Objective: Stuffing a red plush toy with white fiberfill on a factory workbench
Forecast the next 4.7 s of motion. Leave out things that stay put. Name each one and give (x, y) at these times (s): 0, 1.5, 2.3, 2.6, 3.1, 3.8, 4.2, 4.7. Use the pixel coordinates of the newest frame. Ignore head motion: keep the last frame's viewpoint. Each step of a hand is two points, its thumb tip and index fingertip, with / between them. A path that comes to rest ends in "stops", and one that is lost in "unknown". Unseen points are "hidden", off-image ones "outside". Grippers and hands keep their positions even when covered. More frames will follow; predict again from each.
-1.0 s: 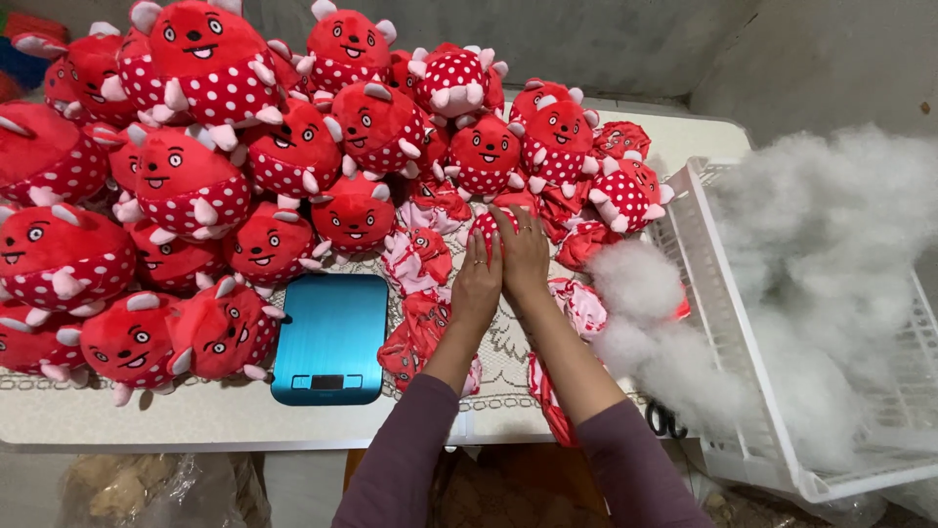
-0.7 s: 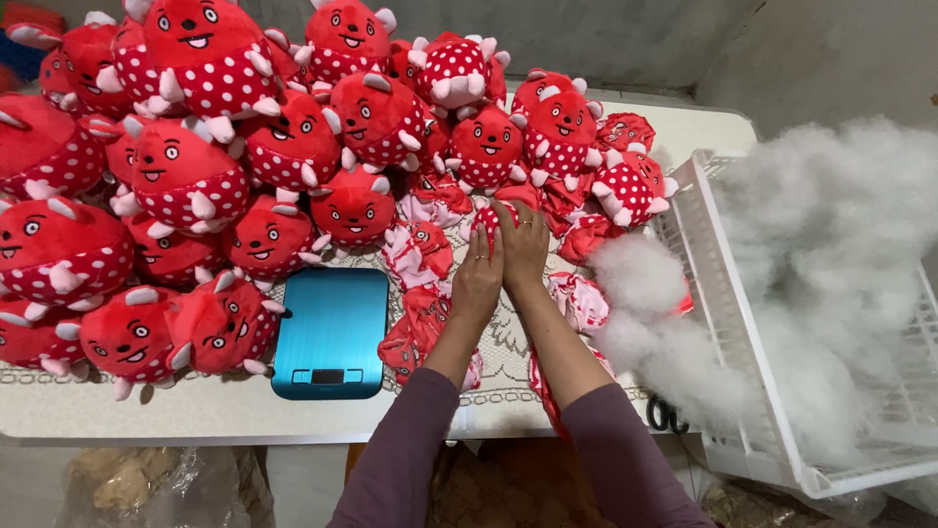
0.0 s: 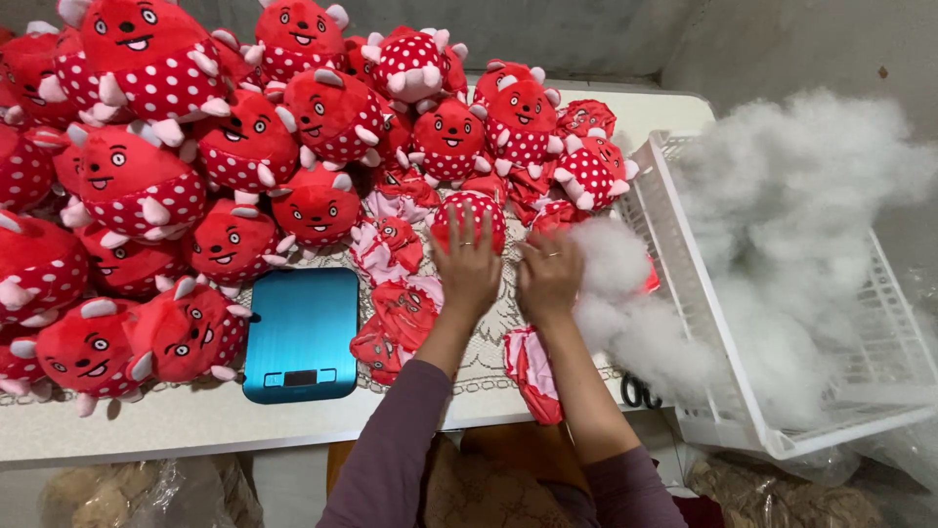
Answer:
small tuft of white fiberfill: hidden (578, 250) hidden hidden (474, 250) hidden hidden hidden
left hand: (491, 253)/(489, 209) (565, 244)/(566, 235) (519, 234)/(524, 215) (476, 249)/(467, 205) (464, 242)/(456, 214) (472, 249)/(466, 221) (470, 266)/(466, 214) (456, 254)/(464, 218)
right hand: (524, 257)/(518, 245) (591, 239)/(590, 243) (526, 248)/(530, 212) (515, 233)/(504, 219) (475, 254)/(474, 246) (467, 216)/(467, 195) (481, 240)/(469, 191) (473, 229)/(459, 181)

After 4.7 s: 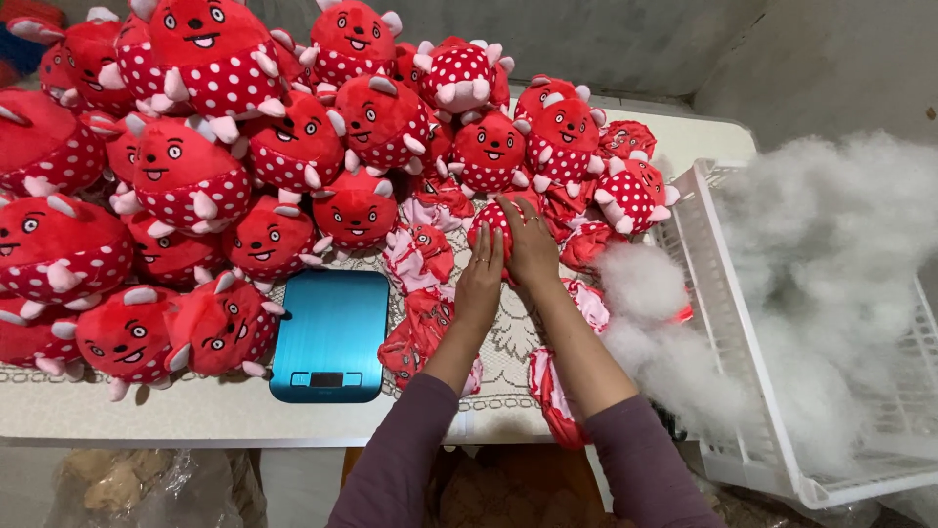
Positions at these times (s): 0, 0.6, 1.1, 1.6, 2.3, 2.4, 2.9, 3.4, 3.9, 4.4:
right hand: (508, 241)/(499, 193) (514, 263)/(507, 210) (511, 234)/(485, 202) (514, 255)/(500, 214) (508, 258)/(499, 201) (512, 263)/(495, 215) (505, 235)/(497, 196) (493, 278)/(534, 222) (518, 262)/(515, 237) (509, 271)/(512, 236)

